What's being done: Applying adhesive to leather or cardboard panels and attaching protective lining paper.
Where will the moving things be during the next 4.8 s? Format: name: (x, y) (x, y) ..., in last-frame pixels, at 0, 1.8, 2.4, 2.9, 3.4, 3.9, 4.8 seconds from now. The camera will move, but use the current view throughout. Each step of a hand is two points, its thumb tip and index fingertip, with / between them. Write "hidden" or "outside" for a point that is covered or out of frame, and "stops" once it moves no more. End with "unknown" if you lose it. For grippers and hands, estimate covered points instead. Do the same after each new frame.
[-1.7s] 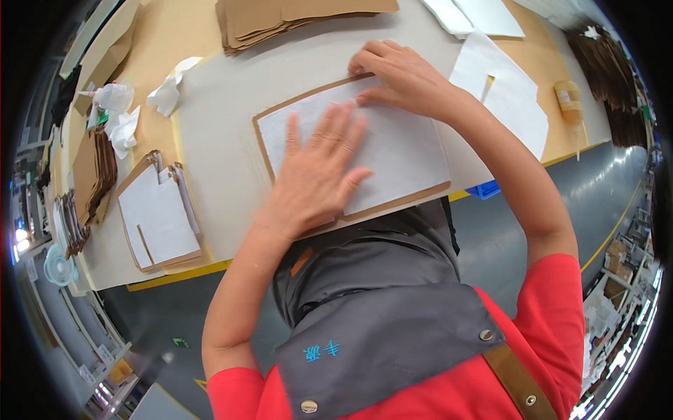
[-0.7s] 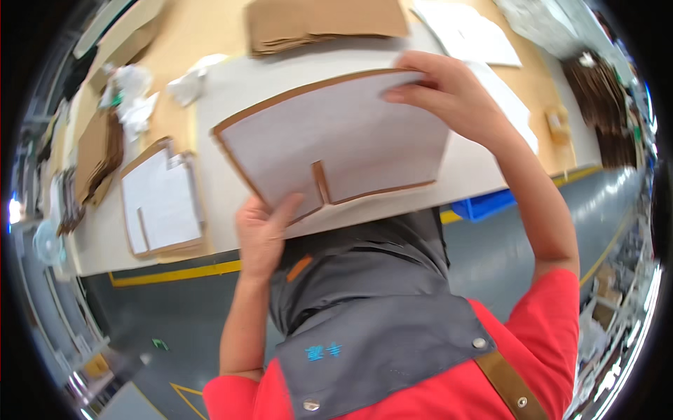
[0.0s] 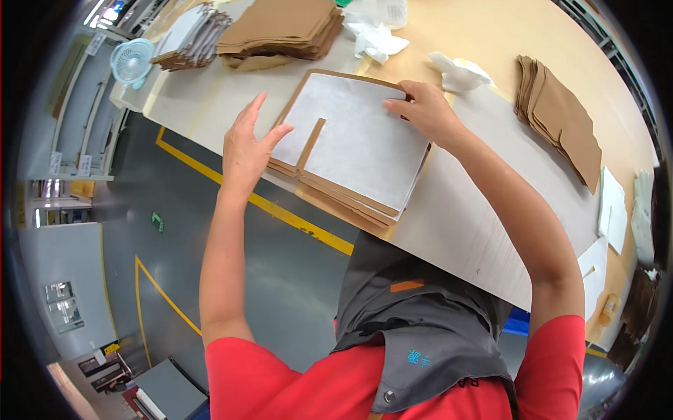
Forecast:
brown panel with white lining attached: (352, 142) (386, 133) stops
brown notched panel: (566, 121) (566, 121) (566, 121) (566, 121) (568, 127) (570, 130) (595, 176)
left hand: (289, 125)/(277, 105) (301, 147)/(273, 124) (293, 130)/(265, 99) (506, 110)/(496, 85) (535, 74)/(522, 76) (533, 74)/(517, 79) (582, 170)/(584, 150)

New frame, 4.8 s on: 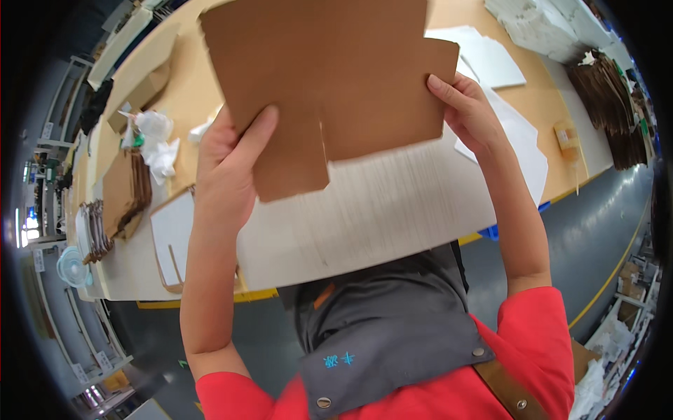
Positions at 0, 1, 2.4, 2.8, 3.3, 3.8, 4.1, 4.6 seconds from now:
brown notched panel: (328, 84) (370, 205) stops
amber glue squeeze bottle: (567, 140) (561, 140) (491, 153) (393, 166) (382, 155) (408, 129) (399, 168) (354, 190)
left hand: (279, 116)/(282, 88) (289, 219)/(265, 194) (321, 229)/(317, 208) (327, 221)/(321, 202) (334, 221)/(326, 201) (313, 226)/(308, 207) (327, 219)/(324, 200) (330, 223)/(322, 203)
right hand: (430, 82)/(414, 76) (544, 135)/(563, 117) (525, 172)/(493, 138) (394, 217)/(426, 128) (387, 209)/(412, 122) (422, 145)/(409, 117) (386, 235)/(421, 130) (345, 242)/(360, 159)

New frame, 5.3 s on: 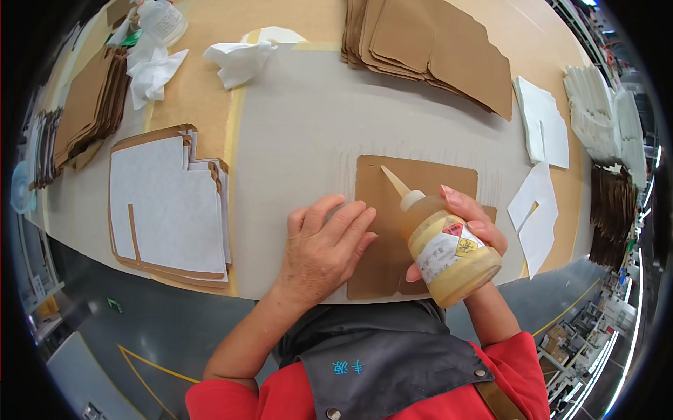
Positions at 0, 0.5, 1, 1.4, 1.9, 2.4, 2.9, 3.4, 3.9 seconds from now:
amber glue squeeze bottle: (448, 250) (480, 253) (515, 247) (528, 241) (519, 269) (536, 268) (527, 297) (518, 320) (506, 320)
left hand: (367, 236)/(370, 212) (363, 234)/(367, 212) (355, 233)/(358, 212) (351, 232)/(356, 211) (350, 229)/(355, 208) (349, 231)/(358, 202) (346, 226)/(356, 196) (341, 222)/(354, 193) (338, 223)/(358, 195)
right hand: (396, 278)/(470, 226) (428, 278)/(503, 236) (466, 271)/(531, 228) (511, 259)/(542, 216) (481, 292)/(537, 250) (522, 284)/(548, 246) (514, 313)/(538, 270) (504, 338)/(529, 297) (497, 340)/(517, 296)

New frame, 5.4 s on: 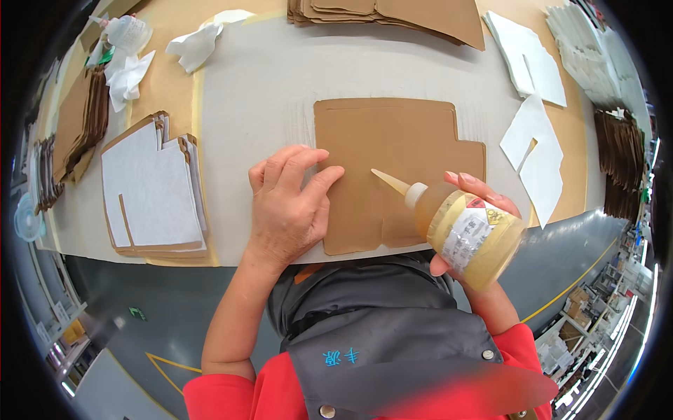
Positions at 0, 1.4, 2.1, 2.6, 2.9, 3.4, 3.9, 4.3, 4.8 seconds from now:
amber glue squeeze bottle: (465, 231) (478, 276) (550, 253) (488, 184) (483, 187) (480, 218) (464, 242) (441, 230) (447, 98)
left hand: (311, 191)/(332, 172) (306, 188)/(329, 169) (297, 187)/(326, 167) (308, 192)/(328, 172) (307, 191)/(330, 170) (305, 190)/(330, 169) (300, 189)/(330, 166) (297, 184)/(330, 156) (266, 176)/(290, 147)
right hand: (413, 277)/(487, 198) (440, 318)/(490, 245) (568, 283)/(556, 225) (494, 210)/(496, 147) (494, 212)/(494, 149) (487, 247)/(484, 180) (465, 278)/(469, 197) (456, 263)/(445, 187) (476, 107)/(456, 73)

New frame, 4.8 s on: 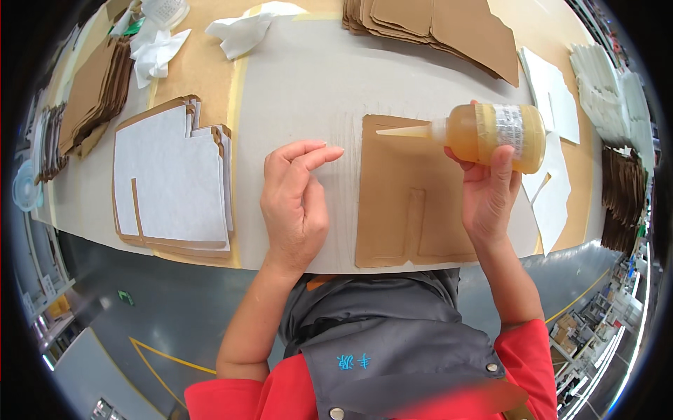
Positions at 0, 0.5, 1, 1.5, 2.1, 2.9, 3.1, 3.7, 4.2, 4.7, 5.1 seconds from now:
amber glue squeeze bottle: (494, 135) (483, 141) (472, 200) (477, 263) (582, 208) stops
white slotted lining sheet: (551, 189) (551, 189) (551, 189) (551, 189) (551, 189) (551, 194) (561, 197) (637, 245) (634, 211) (451, 242) (441, 239)
left hand: (303, 181)/(335, 155) (304, 178)/(336, 154) (306, 177)/(337, 152) (305, 173)/(337, 149) (284, 170)/(299, 143) (510, 163)/(495, 142) (534, 167)/(536, 131) (610, 206)/(602, 190) unknown
right hand: (513, 145)/(495, 108) (502, 152)/(486, 113) (486, 224)/(476, 161) (469, 313)/(489, 219) (577, 202)/(589, 197) (543, 142)/(544, 141) (557, 156)/(559, 153) (579, 226)/(585, 207) (535, 208)/(520, 174) (492, 260)/(483, 240) (491, 261)/(482, 232)

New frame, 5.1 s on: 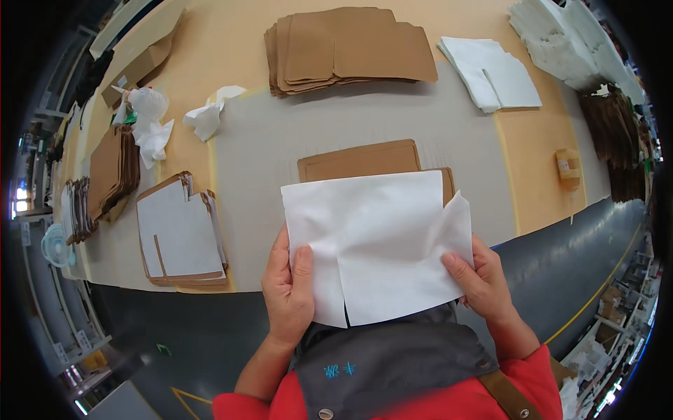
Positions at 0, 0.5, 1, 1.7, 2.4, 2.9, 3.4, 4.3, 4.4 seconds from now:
white slotted lining sheet: (376, 245) (380, 226) (383, 208) stops
left hand: (305, 248)/(296, 217) (300, 231)/(290, 203) (309, 210)/(300, 184) (314, 210)/(305, 187) (324, 212)/(300, 179) (337, 219)/(321, 190) (335, 220)/(322, 191) (341, 244)/(319, 205) (338, 248)/(316, 205)
right hand: (446, 256)/(436, 231) (455, 237)/(449, 207) (453, 214)/(448, 192) stops

